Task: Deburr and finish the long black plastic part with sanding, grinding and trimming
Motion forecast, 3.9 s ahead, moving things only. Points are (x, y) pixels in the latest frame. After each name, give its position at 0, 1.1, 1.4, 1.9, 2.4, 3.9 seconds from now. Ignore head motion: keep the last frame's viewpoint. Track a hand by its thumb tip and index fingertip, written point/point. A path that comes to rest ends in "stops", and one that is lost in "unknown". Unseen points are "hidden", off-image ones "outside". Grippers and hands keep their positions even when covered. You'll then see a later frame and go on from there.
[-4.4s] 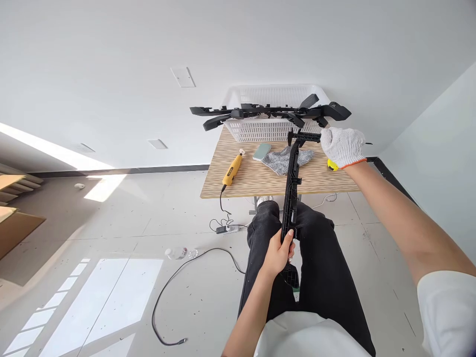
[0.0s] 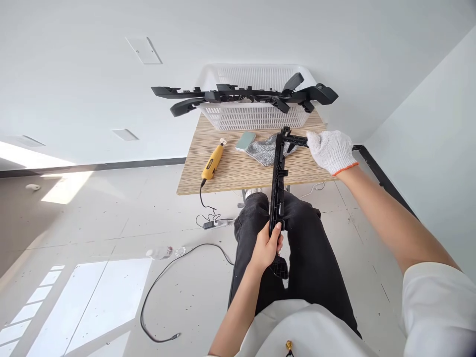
black caliper: (303, 142) (300, 144) (301, 145) (299, 146) (300, 146) (301, 155)
right hand: (308, 131)/(316, 149) (311, 146)/(309, 145) (311, 145)/(309, 145) (306, 145)/(305, 143) (307, 146)/(307, 144) (313, 154)/(310, 155)

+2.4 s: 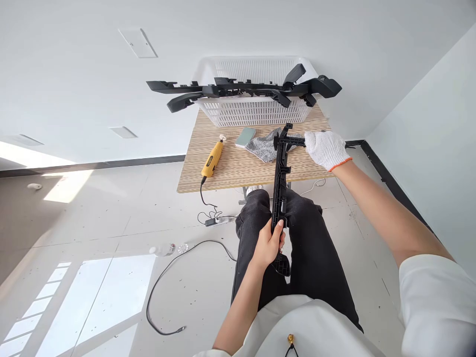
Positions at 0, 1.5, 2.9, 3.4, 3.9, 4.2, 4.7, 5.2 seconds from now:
black caliper: (301, 142) (302, 151) hidden (302, 159) (302, 159) (302, 159) (301, 160) (306, 167)
right hand: (309, 141)/(309, 140) (315, 149)/(312, 151) unknown

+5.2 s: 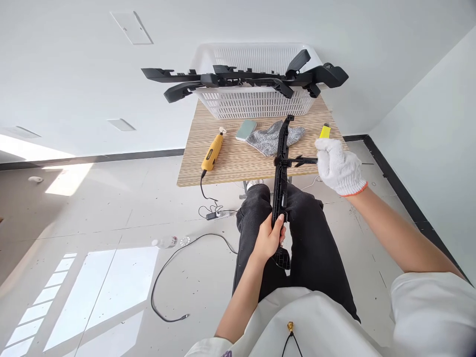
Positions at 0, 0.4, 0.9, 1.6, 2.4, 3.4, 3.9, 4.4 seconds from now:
long black plastic part: (280, 188) (280, 188) (281, 188) (280, 188) (277, 189) (274, 192) (271, 171) (267, 152)
black caliper: (309, 161) (303, 174) (305, 171) (303, 174) (298, 182) (299, 170) (304, 169) hidden
left hand: (283, 214)/(283, 223) (283, 214)/(283, 223) (283, 214)/(281, 225) (284, 214)/(282, 224) (282, 214)/(281, 223) (278, 230)/(281, 217) (278, 213)/(278, 199) (272, 178)/(270, 171)
right hand: (321, 154)/(316, 146) (308, 168)/(304, 159) (314, 169)/(307, 158) (311, 171)/(305, 161) (303, 180)/(301, 177) (302, 178)/(306, 175) (313, 175)/(314, 172) unknown

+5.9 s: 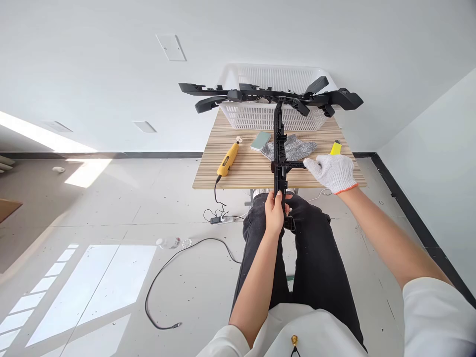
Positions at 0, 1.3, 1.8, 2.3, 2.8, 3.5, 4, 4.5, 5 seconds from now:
long black plastic part: (280, 165) (280, 165) (280, 165) (280, 164) (279, 158) (282, 152) stops
black caliper: (301, 165) (303, 165) (303, 165) (299, 165) (312, 172) (305, 184) (306, 182) (305, 183) (303, 185)
left hand: (282, 189)/(282, 195) (282, 189)/(283, 195) (282, 190)/(282, 195) (285, 189)/(283, 196) (285, 199)/(286, 185) (284, 193)/(285, 190) stops
right hand: (304, 159)/(320, 171) (310, 158)/(316, 166) (308, 157)/(318, 167) (304, 159)/(319, 168) (323, 167)/(322, 177) (314, 180)/(316, 184) (318, 177)/(316, 181) (319, 176)/(315, 180) (312, 179)/(316, 179)

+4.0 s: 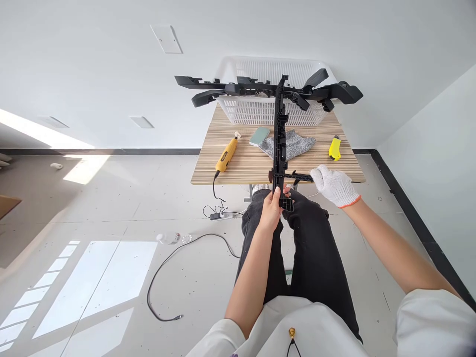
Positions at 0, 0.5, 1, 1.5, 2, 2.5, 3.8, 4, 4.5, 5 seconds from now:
black caliper: (305, 178) (304, 179) (302, 180) (301, 181) (298, 181) (298, 180) (299, 181) (304, 172) (321, 154) (305, 158)
right hand: (317, 173)/(315, 177) (318, 172)/(314, 176) (310, 174)/(315, 175) (305, 174)/(321, 181) (303, 176)/(319, 182) (304, 176)/(319, 185) (303, 176)/(317, 186) (311, 168)/(320, 179) (327, 164)/(328, 157) (308, 168)/(304, 165)

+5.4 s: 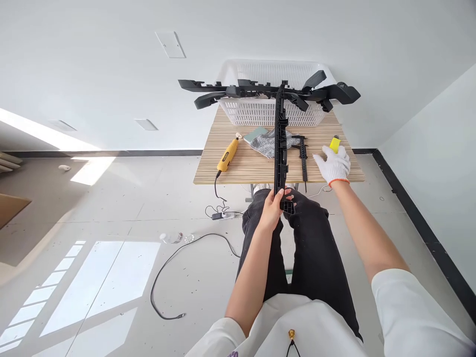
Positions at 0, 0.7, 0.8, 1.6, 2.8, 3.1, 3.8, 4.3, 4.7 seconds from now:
yellow utility knife: (335, 146) (328, 145) (329, 144) (327, 145) (301, 192) (300, 189) (298, 187) (297, 191) (293, 184)
left hand: (284, 188)/(286, 187) (279, 170)/(287, 178) (278, 169)/(286, 178) (277, 180)/(289, 184) (257, 180)/(282, 187) stops
right hand: (316, 156)/(324, 150) (328, 157)/(332, 149) (326, 155)/(334, 143) (322, 151)/(332, 150) (307, 192)/(301, 189) (307, 191)/(302, 189) (306, 188)/(303, 188) (307, 189)/(307, 190) (306, 187)/(303, 185)

